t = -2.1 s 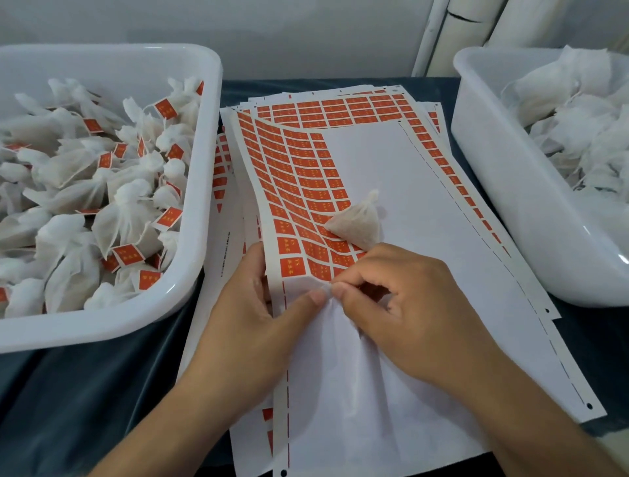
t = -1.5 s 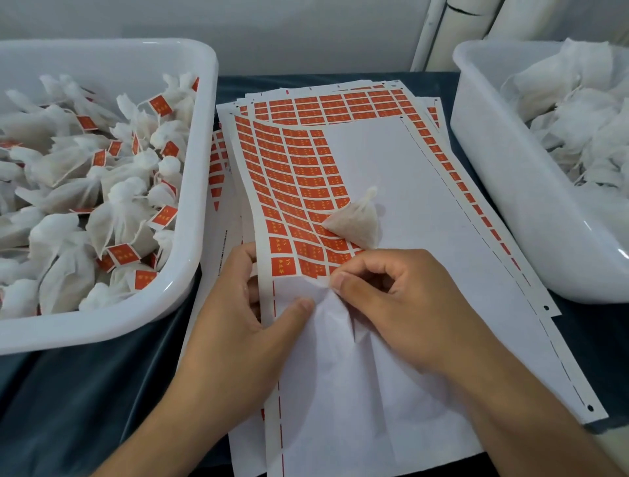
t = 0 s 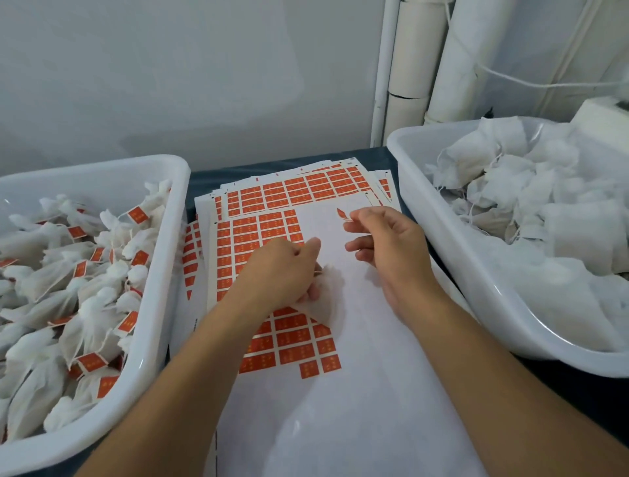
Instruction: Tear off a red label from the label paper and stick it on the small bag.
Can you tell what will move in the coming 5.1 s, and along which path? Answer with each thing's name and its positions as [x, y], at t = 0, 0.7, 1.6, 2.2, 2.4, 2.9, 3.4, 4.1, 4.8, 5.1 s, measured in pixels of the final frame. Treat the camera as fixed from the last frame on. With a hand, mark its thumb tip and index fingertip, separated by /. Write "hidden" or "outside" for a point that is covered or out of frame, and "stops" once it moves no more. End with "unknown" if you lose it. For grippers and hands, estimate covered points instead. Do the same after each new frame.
small white drawstring bag: [320, 298] [293, 283] [313, 318] [305, 324] [306, 324] [300, 338] [270, 298] [271, 295] [295, 332] [315, 310]
small red label: [342, 213] [329, 224] [298, 276] [293, 278] [296, 276] [298, 266] [302, 262] [310, 269] [315, 266] [333, 247]
left hand: [314, 238]/[319, 280] [285, 249]/[283, 229] [308, 286]/[307, 239] [284, 265]/[294, 234] [287, 264]/[294, 234] [312, 273]/[295, 233] [309, 261]/[285, 262] [304, 266]/[300, 261] [307, 265]/[305, 265] [317, 275]/[307, 267]
right hand: [364, 206]/[352, 211] [340, 221]/[335, 216] [302, 272]/[311, 261] [290, 275]/[297, 240] [291, 274]/[295, 257] [300, 253]/[304, 251] [304, 249]/[317, 242] [305, 251]/[322, 238] [310, 247]/[310, 255] [330, 228]/[331, 235]

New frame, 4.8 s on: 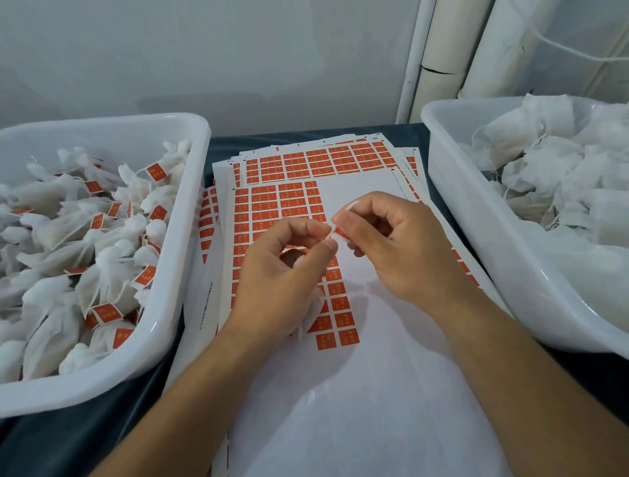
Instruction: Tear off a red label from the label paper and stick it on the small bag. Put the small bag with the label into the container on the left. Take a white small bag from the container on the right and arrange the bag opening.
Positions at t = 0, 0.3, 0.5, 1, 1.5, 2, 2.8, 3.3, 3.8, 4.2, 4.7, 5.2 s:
small white drawstring bag: [312, 303] [333, 282] [322, 272] [120, 216] [45, 245] stops
small white drawstring bag: hidden hidden hidden hidden hidden hidden hidden hidden [488, 135] [363, 108] [294, 227] [307, 239]
small red label: [342, 233] [362, 215] [359, 212] hidden hidden hidden hidden hidden hidden hidden hidden hidden
left hand: [332, 232]/[330, 232] [341, 244]/[332, 235] [329, 238]/[323, 236] [106, 189]/[96, 161] [69, 176]/[57, 127] [346, 230]/[350, 235] [306, 226]/[313, 242] [310, 232]/[314, 240] [312, 230]/[312, 229] [332, 224]/[323, 192] [297, 208]/[305, 200] [317, 226]/[319, 218]
right hand: [337, 212]/[338, 221] [360, 193]/[360, 202] [368, 186]/[358, 176] [352, 200]/[338, 191] [345, 208]/[333, 204] [372, 189]/[360, 188] [500, 111]/[497, 127] [483, 169]/[479, 169] [501, 75]/[496, 112] outside/[393, 63] [329, 156]/[319, 191] [332, 186]/[326, 230]

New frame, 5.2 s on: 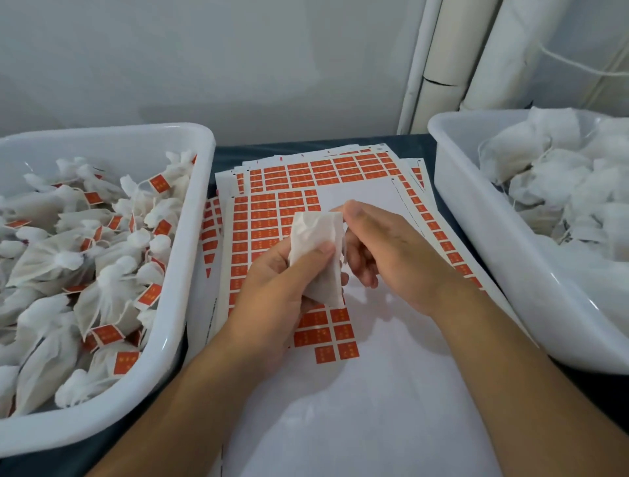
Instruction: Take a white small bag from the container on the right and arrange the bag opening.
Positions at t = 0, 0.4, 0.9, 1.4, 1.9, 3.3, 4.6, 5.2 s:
small white drawstring bag: [318, 256] [309, 253] [324, 251] [335, 261] [316, 236] [336, 279] [315, 266] [332, 258]
left hand: [330, 243]/[331, 234] [326, 240]/[327, 229] [363, 274]/[336, 247] [364, 281]/[341, 242] [298, 223]/[337, 231] [327, 264]/[358, 290] [283, 239]/[302, 247] [320, 239]/[336, 249]
right hand: [346, 202]/[338, 247] [331, 220]/[339, 257] [372, 193]/[384, 219] [399, 173]/[401, 197] [348, 214]/[350, 250] [318, 239]/[308, 251] [304, 277]/[296, 246] [330, 223]/[320, 230]

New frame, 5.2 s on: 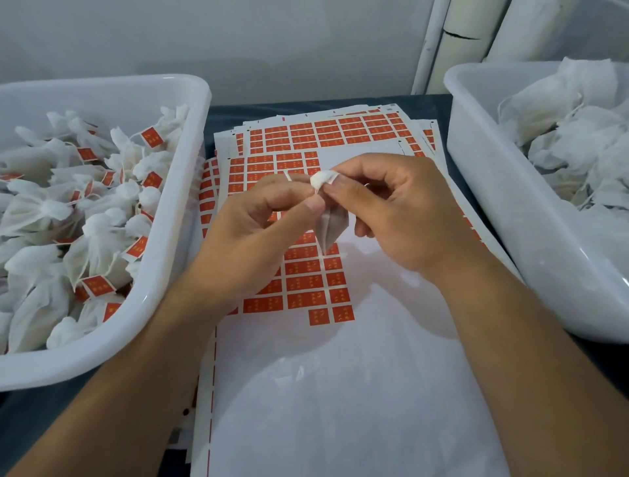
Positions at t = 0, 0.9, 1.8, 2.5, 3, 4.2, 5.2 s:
small white drawstring bag: [329, 214] [319, 208] [322, 210] [333, 220] [336, 217] [321, 210] [312, 218]
left hand: [316, 192]/[334, 205] [312, 171]/[317, 184] [309, 175]/[321, 192] [325, 185]/[305, 184] [323, 186]/[321, 161] [290, 184]/[319, 198] [265, 175]/[279, 174]
right hand: [328, 176]/[316, 183] [326, 163]/[312, 172] [329, 169]/[322, 153] [335, 176]/[323, 165] [338, 170]/[327, 162] [326, 165]/[315, 152] [302, 210]/[321, 201]

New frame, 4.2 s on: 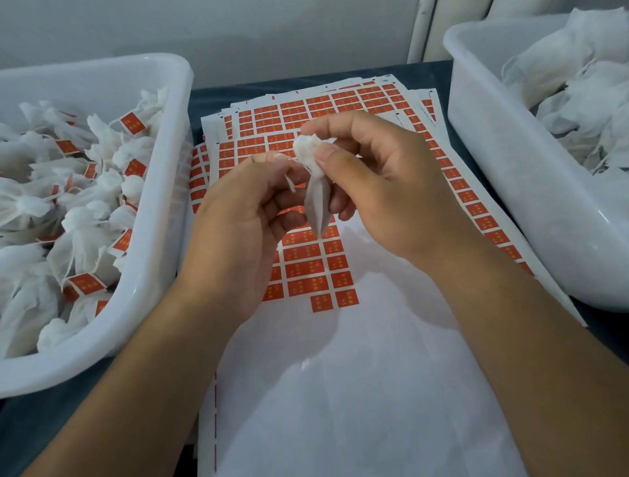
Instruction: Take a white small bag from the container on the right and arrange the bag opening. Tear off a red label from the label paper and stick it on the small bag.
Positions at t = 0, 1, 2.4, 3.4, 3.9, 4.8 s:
red label sheet: [350, 264] [350, 264] [350, 264] [390, 299] [388, 293] [384, 294]
small white drawstring bag: [316, 187] [307, 196] [321, 223] [349, 234] stops
small red label: [334, 300] [334, 300] [334, 300] [334, 300] [359, 305] [351, 307]
left hand: [282, 162]/[314, 175] [254, 154]/[269, 151] [225, 347]/[223, 300] [286, 312]/[304, 283] [278, 323]/[304, 289] [277, 346]/[306, 307]
right hand: [319, 139]/[307, 126] [297, 189]/[316, 179] [306, 224]/[333, 206] [350, 334]/[357, 308] [348, 311]/[353, 308] [349, 312]/[349, 307]

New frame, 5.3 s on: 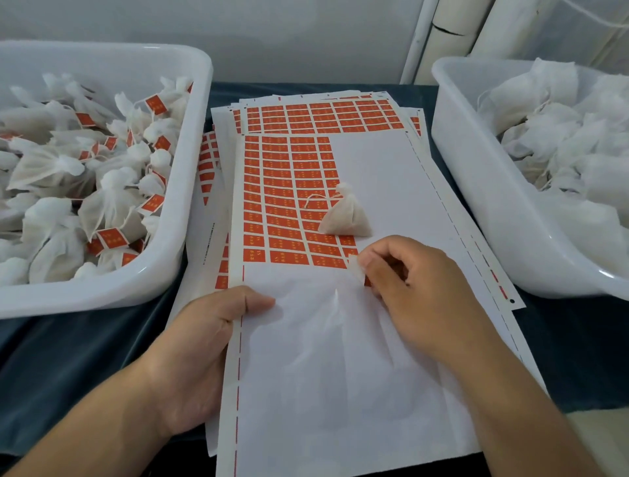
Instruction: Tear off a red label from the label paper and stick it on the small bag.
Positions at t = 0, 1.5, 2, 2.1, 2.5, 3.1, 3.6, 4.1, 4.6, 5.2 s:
red label sheet: [364, 273] [347, 255] stops
small red label: [358, 269] [374, 127] [369, 123] [369, 118] [369, 122] [372, 121] [374, 120] [368, 149] [343, 170] [339, 167]
left hand: [267, 306]/[282, 271] [323, 151]/[329, 188] [339, 166]/[345, 156] [334, 159]/[336, 149] [382, 202]/[365, 162] [352, 201]/[347, 196] [342, 185]/[352, 179] [337, 175]/[350, 150] [344, 188]/[357, 143] [345, 180]/[354, 140]
right hand: [364, 252]/[364, 272] [382, 124]/[375, 126] [391, 122]/[377, 122] [394, 120]/[379, 120] [394, 119]/[378, 121] [395, 119]/[380, 121] [395, 118]/[381, 121] [373, 145]/[373, 138] [349, 168]/[361, 160] [342, 167]/[364, 161]

